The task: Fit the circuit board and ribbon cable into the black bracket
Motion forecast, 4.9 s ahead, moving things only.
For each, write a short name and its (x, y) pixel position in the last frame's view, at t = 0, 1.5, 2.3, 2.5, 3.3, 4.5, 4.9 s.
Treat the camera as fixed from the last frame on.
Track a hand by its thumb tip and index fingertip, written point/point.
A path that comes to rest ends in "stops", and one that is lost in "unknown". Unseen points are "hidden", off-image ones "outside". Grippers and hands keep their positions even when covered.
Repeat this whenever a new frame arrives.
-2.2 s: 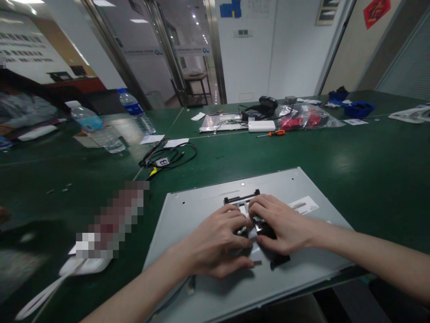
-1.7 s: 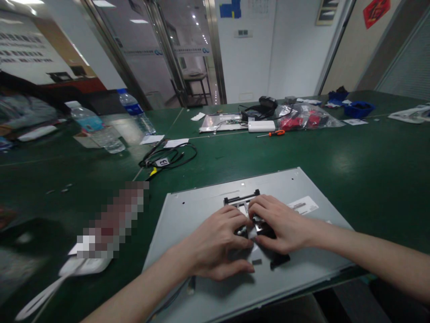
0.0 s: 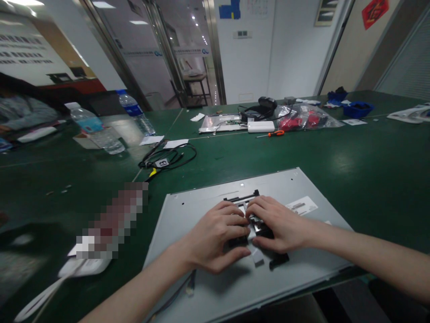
left hand: (251, 256)/(254, 243) (252, 249)/(251, 240) (253, 248)/(252, 239) (253, 247)/(253, 239) (253, 246)/(251, 240) (254, 244)/(250, 239) (251, 242)/(249, 234)
right hand: (256, 241)/(248, 223) (257, 266)/(243, 219) (255, 241)/(244, 221) (255, 241)/(246, 223) (255, 241)/(246, 224) (258, 266)/(244, 224) (254, 257)/(242, 218)

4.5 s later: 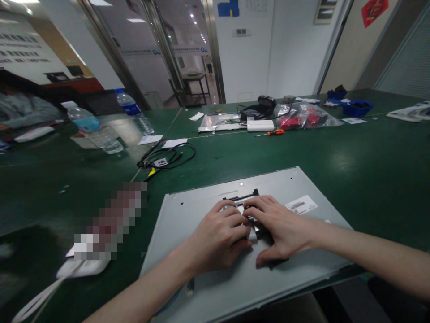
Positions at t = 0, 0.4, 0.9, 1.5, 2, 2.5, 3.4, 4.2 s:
left hand: (253, 243)/(250, 239) (250, 242)/(248, 234) (250, 240)/(248, 233) (249, 237)/(251, 233) (248, 237)/(251, 232) (249, 234)/(249, 232) stops
right hand: (258, 266)/(243, 223) (253, 257)/(241, 218) (256, 242)/(241, 218) (255, 242)/(241, 220) (255, 249)/(241, 219) (251, 246)/(240, 218) (255, 244)/(240, 219) (253, 243)/(243, 221)

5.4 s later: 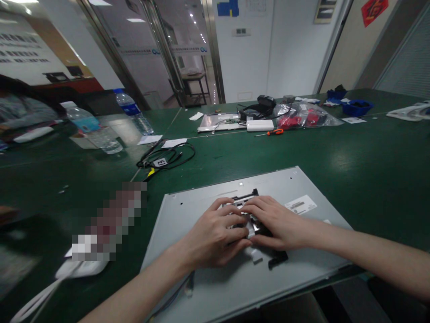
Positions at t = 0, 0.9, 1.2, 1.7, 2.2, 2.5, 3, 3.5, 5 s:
right hand: (251, 242)/(239, 215) (255, 239)/(246, 225) (253, 240)/(244, 224) (253, 240)/(241, 222) (256, 239)/(243, 222) (255, 240)/(247, 226) stops

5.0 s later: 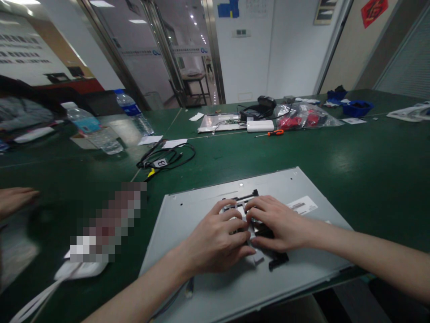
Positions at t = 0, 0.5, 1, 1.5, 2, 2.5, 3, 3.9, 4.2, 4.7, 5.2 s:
left hand: (256, 250)/(251, 240) (255, 246)/(250, 238) (255, 246)/(249, 240) (255, 245)/(249, 239) (254, 244)/(249, 238) (250, 239)/(250, 230) (252, 240)/(250, 230) (250, 240)/(247, 230) stops
right hand: (255, 241)/(249, 227) (254, 243)/(249, 227) (254, 244)/(243, 226) (254, 243)/(248, 228) (255, 246)/(249, 226) (254, 247)/(248, 220) (254, 243)/(250, 216) (254, 246)/(250, 220) (253, 247)/(251, 220) (253, 247)/(250, 220) (256, 246)/(245, 227)

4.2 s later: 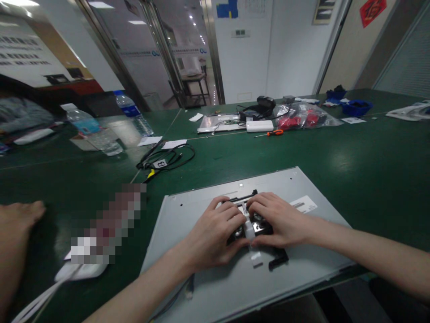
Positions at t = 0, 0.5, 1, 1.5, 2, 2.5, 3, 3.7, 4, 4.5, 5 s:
left hand: (249, 241)/(245, 230) (248, 241)/(244, 229) (248, 240)/(245, 228) (250, 240)/(247, 231) (251, 242)/(248, 240) (253, 245)/(249, 239) stops
right hand: (252, 246)/(250, 220) (252, 247)/(250, 220) (256, 246)/(245, 226) (256, 245)/(245, 225) (256, 244)/(248, 228) (253, 243)/(249, 229) (254, 241)/(248, 227) (255, 243)/(249, 225) (257, 246)/(248, 225) (257, 258)/(245, 225) (256, 241)/(246, 224)

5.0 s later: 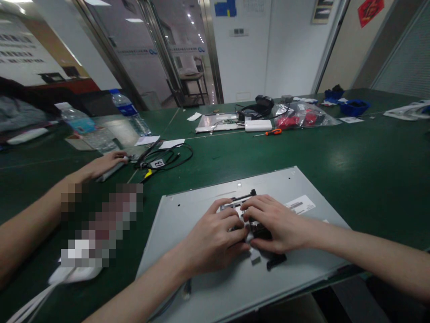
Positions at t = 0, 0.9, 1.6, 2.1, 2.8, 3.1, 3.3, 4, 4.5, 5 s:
left hand: (251, 244)/(249, 239) (250, 245)/(246, 240) (248, 241)/(246, 238) (247, 247)/(249, 245) (247, 243)/(247, 243) (246, 239)/(247, 240) (246, 237)/(246, 240) (246, 240)/(248, 238) (252, 247)/(247, 239) (252, 244)/(246, 238)
right hand: (253, 243)/(243, 225) (253, 262)/(240, 218) (251, 249)/(246, 223) (251, 254)/(245, 226) (252, 246)/(242, 227) (252, 244)/(242, 225) (251, 247)/(244, 226) (253, 250)/(245, 225) (256, 267)/(244, 225) (257, 243)/(245, 224)

